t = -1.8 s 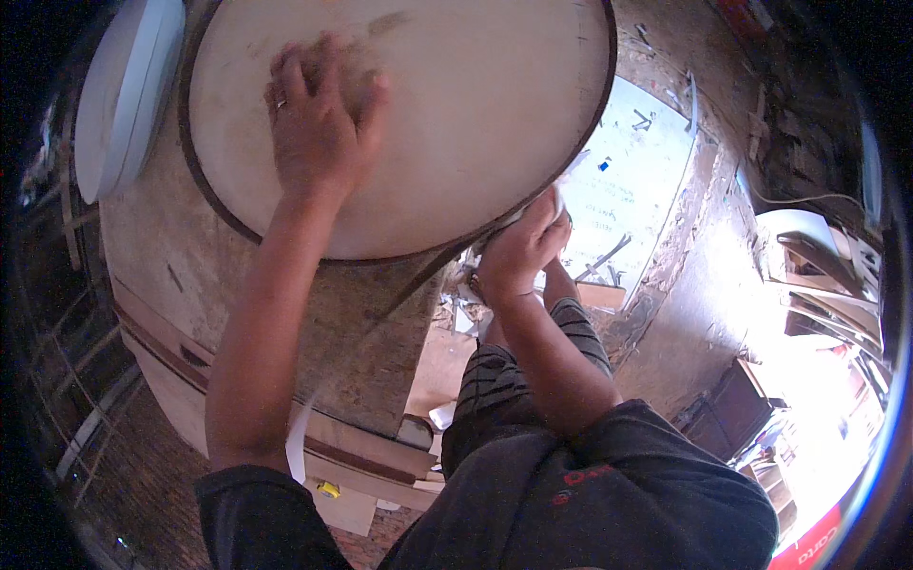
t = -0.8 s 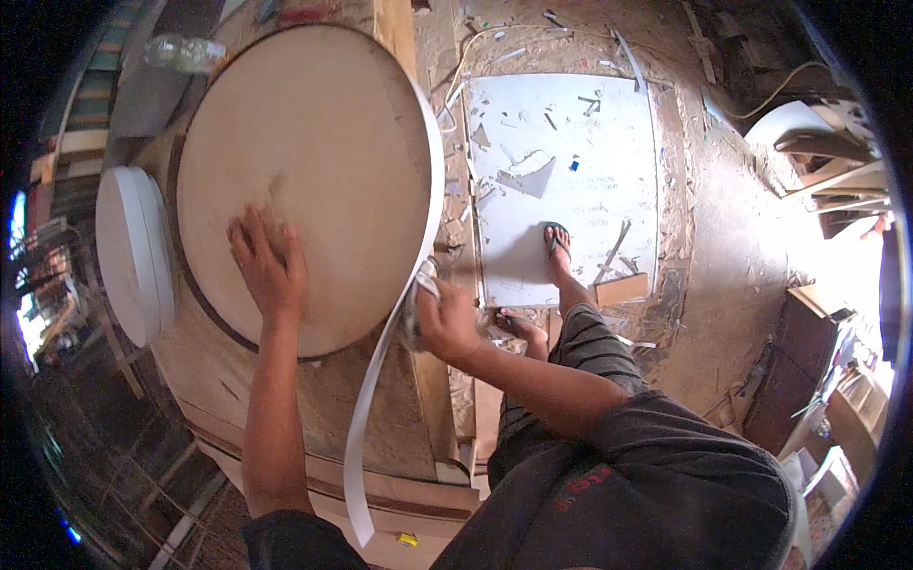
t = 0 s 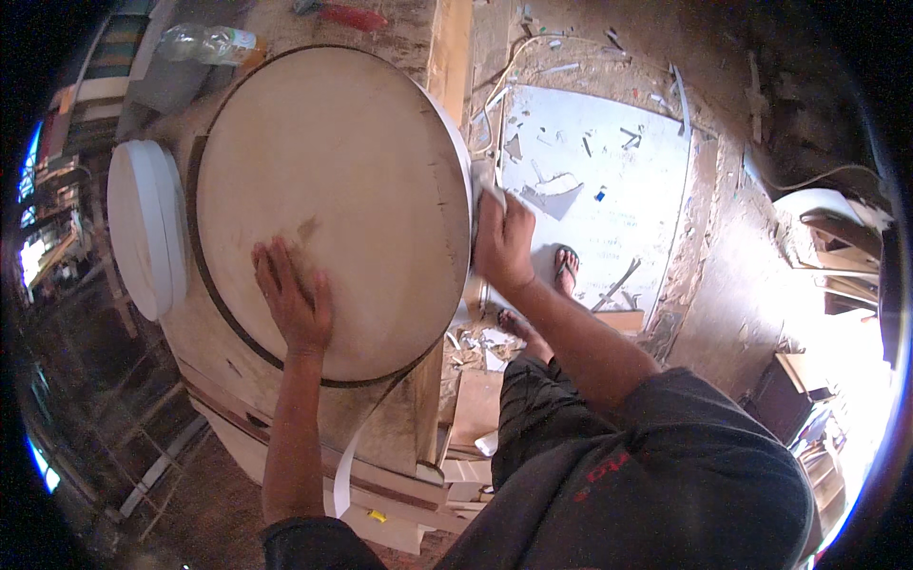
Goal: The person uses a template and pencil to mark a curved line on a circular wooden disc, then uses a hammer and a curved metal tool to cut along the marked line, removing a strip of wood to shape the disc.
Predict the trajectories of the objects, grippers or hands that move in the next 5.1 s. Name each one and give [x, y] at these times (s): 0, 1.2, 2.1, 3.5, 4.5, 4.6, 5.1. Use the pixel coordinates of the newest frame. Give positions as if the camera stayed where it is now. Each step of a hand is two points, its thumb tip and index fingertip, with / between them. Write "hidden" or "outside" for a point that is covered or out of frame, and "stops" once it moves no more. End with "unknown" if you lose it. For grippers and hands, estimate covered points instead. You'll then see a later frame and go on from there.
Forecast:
large round wooden disc with white edge strip: [334, 214] [332, 211] [338, 217] [295, 238] [290, 250] [281, 247] [221, 402]
crumpled white rag: [486, 214] [532, 162] [330, 1] stops
left hand: [319, 272]/[279, 239] [345, 259]/[293, 227] [468, 361]/[481, 342] [398, 420]/[376, 374] [347, 430]/[346, 381] [341, 427]/[340, 381] outside/[300, 549]
right hand: [485, 194]/[478, 204] [502, 133]/[500, 135] [379, 77]/[350, 36] [254, 99]/[270, 88] [251, 149]/[256, 140] [243, 137]/[250, 126] [208, 219]/[227, 201]

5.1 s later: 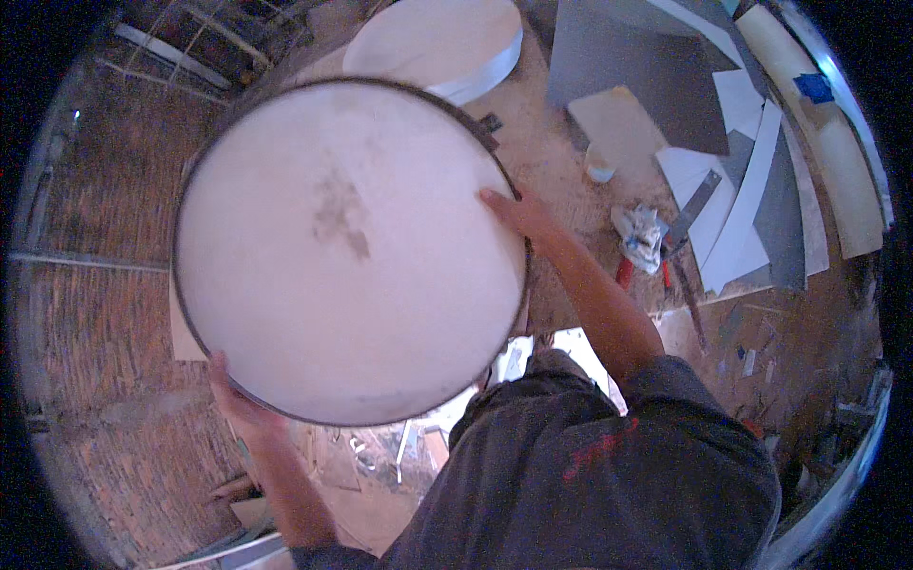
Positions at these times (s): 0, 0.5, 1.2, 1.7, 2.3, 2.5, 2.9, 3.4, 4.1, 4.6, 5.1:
large round wooden disc with white edge strip: [351, 251] [309, 209] [366, 198] [349, 212] [362, 198] [332, 220] [329, 225] [329, 232] [299, 265] [298, 272] [298, 276]
red pencil: [666, 274] [666, 274] [666, 274] [666, 274] [675, 295] [678, 301] [682, 312] [740, 182] [135, 282] [167, 231] [166, 239]
left hand: [215, 356]/[234, 331] [166, 230]/[169, 184] [253, 266]/[221, 211] [241, 284]/[203, 226] [269, 266]/[215, 214] [279, 265]/[219, 224] [285, 262]/[224, 223] [290, 271]/[235, 222] [319, 306]/[238, 244] [320, 311]/[244, 249] [318, 311]/[246, 249]
right hand: [483, 200]/[489, 186] [439, 212]/[444, 208] [458, 230]/[461, 231] [468, 288]/[468, 284] [666, 275]/[669, 270] [665, 275]/[676, 260] [673, 297]/[677, 296] [731, 205]/[725, 160] [180, 244]/[207, 238] [241, 229]/[251, 217] [246, 232]/[250, 221]

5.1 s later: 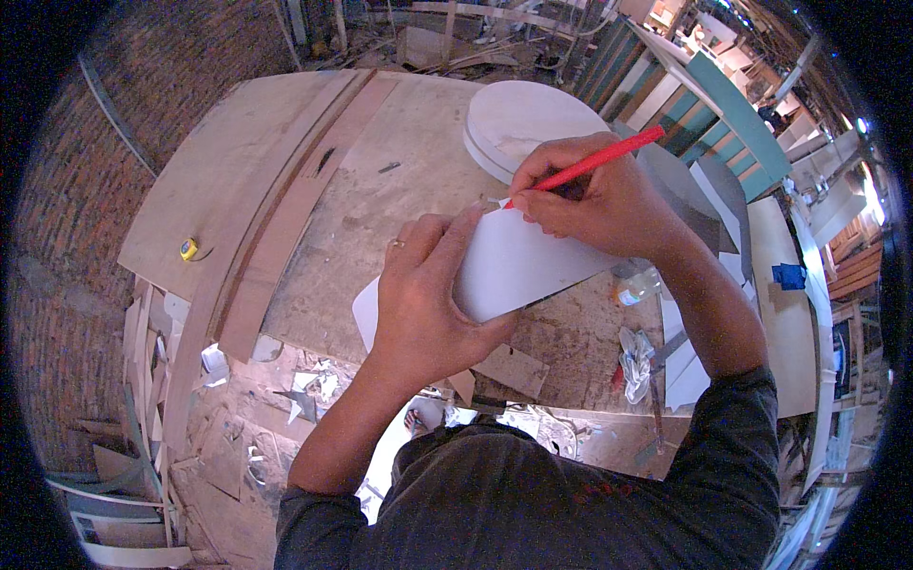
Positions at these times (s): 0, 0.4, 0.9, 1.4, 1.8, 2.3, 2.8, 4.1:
large round wooden disc with white edge strip: [521, 268] [523, 270] [521, 271] [513, 243] [501, 218] [486, 207] [482, 200] [491, 213]
red pencil: [585, 165] [589, 170] [591, 170] [598, 122] [510, 84] [478, 70] [467, 67] [520, 71]
left hand: [501, 306]/[478, 211] [499, 309]/[479, 212] [500, 309]/[479, 214] [464, 225]/[443, 154] [463, 163]/[449, 113] [451, 126]/[443, 100] [443, 113]/[434, 100] [459, 160]/[444, 115]
right hand: [518, 203]/[521, 197] [519, 206]/[522, 200] [520, 202]/[521, 195] [531, 145]/[520, 131] [496, 92]/[492, 97] [476, 59]/[478, 71] [465, 55]/[468, 64] [482, 112]/[483, 114]

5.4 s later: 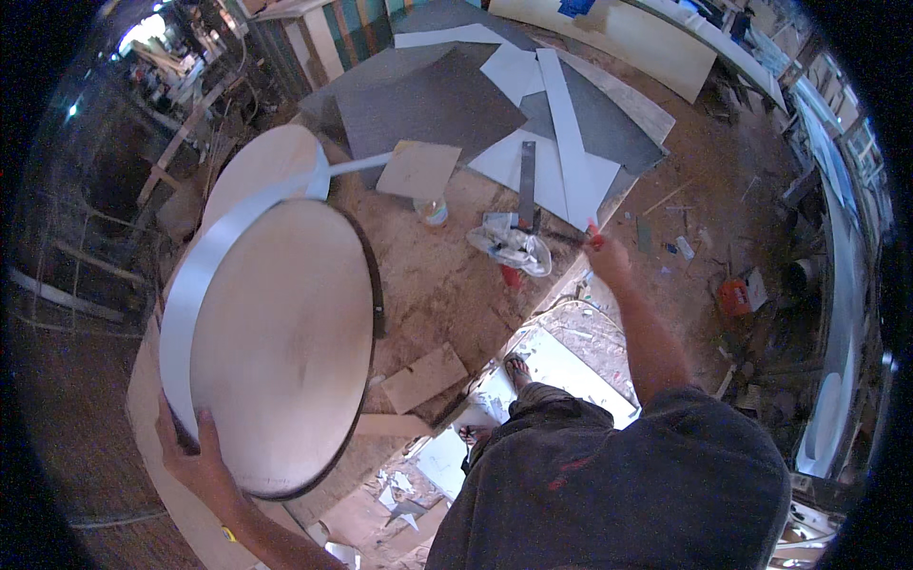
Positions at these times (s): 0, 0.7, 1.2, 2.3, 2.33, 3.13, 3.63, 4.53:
large round wooden disc with white edge strip: [274, 342] [274, 344] [254, 395] [289, 414] [291, 414] [283, 364] [288, 353] [296, 315]
red pencil: [593, 235] [525, 188] [607, 119] [324, 422] [326, 421] [323, 380] [490, 246] [464, 163]
metal try square: [526, 185] [522, 174] [563, 155] [236, 478] [238, 476] [233, 439] [234, 427] [226, 398]
clear plastic bottle: [431, 209] [431, 209] [431, 209] [431, 209] [431, 209] [431, 209] [431, 209] [475, 161]
thin square beige board: [418, 170] [418, 170] [418, 170] [418, 170] [418, 170] [418, 170] [418, 170] [499, 111]
left hand: [203, 416]/[165, 392] [219, 419]/[173, 397] [249, 420]/[171, 409] [296, 438]/[224, 411] [298, 439]/[226, 409] [331, 459]/[214, 402] [313, 468]/[196, 400] [322, 461]/[198, 389]
right hand: [582, 244]/[589, 243] [514, 211]/[528, 202] [575, 146]/[568, 138] [324, 455]/[341, 456] [323, 453]/[344, 455] [317, 403]/[335, 403] [481, 252]/[487, 236] [494, 162]/[485, 156]

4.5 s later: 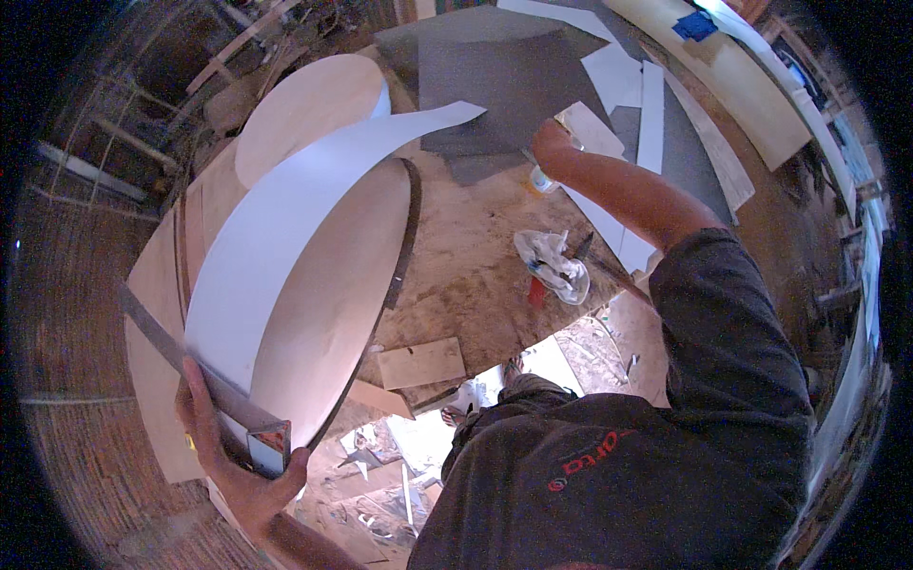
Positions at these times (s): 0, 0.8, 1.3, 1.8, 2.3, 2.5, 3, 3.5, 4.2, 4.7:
large round wooden disc with white edge strip: [307, 299] [270, 324] [282, 333] [287, 339] [284, 342] [284, 346] [284, 340] [293, 320] [321, 304] [287, 344]
red pencil: [529, 154] [460, 220] [458, 258] stops
metal try square: [217, 393] [220, 363] [230, 362] [240, 366] [233, 372] [232, 372] [232, 371] [235, 367] [239, 413] [234, 371]
red utility knife: [536, 291] [536, 291] [536, 291] [536, 291] [536, 291] [536, 291] [536, 291] [536, 291] [528, 287] [555, 233]
clear plastic bottle: [546, 172] [486, 209] stops
thin square beige board: [592, 131] [445, 202] [445, 202] hidden hidden hidden hidden hidden hidden hidden
left hand: [301, 453]/[188, 360] [308, 432]/[200, 341] [325, 435]/[216, 341] [337, 440]/[221, 351] [333, 448]/[226, 361] [335, 450]/[226, 362] [336, 449]/[225, 363] [331, 449]/[228, 365] [321, 473]/[206, 380] [326, 455]/[228, 370]
right hand: [560, 164]/[553, 154] [475, 222]/[462, 210] [380, 344]/[371, 331] [299, 398]/[314, 407] [295, 407]/[317, 423] [295, 404]/[320, 423] [298, 406]/[306, 418] [307, 416]/[308, 421] [545, 288]/[550, 284] [544, 253]/[550, 230]

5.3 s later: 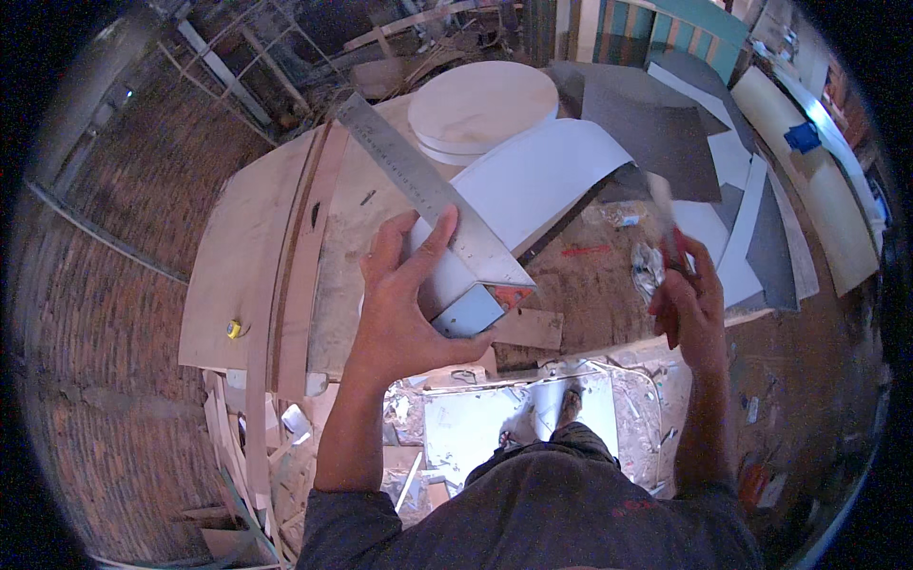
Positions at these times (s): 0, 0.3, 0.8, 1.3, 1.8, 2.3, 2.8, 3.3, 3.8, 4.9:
large round wooden disc with white edge strip: [499, 221] [508, 234] [513, 251] [511, 269] [502, 270] [506, 270] [513, 278] [508, 267] [505, 270] [515, 262]
metal try square: [445, 214] [448, 232] [462, 236] [473, 238] [467, 235] [470, 236] [488, 247] [480, 236] [476, 232] [487, 230]
red utility knife: [673, 249] [552, 272] [566, 283] [543, 287] [545, 287] [542, 290] [584, 341] [571, 311] [556, 292] [584, 299]
left hand: [476, 334]/[452, 211] [482, 351]/[458, 232] [497, 352]/[481, 238] [504, 356]/[494, 245] [501, 355]/[491, 242] [498, 353]/[493, 246] [506, 355]/[500, 248] [504, 353]/[497, 246] [503, 351]/[498, 245] [506, 345]/[503, 238]
right hand: [668, 273]/[665, 239] [557, 314]/[549, 237] [554, 319]/[551, 255] [558, 334]/[553, 263] [569, 326]/[561, 252] [567, 322]/[555, 258] [604, 376]/[591, 307] [585, 338]/[584, 266] [567, 326]/[567, 259] [598, 331]/[597, 262]

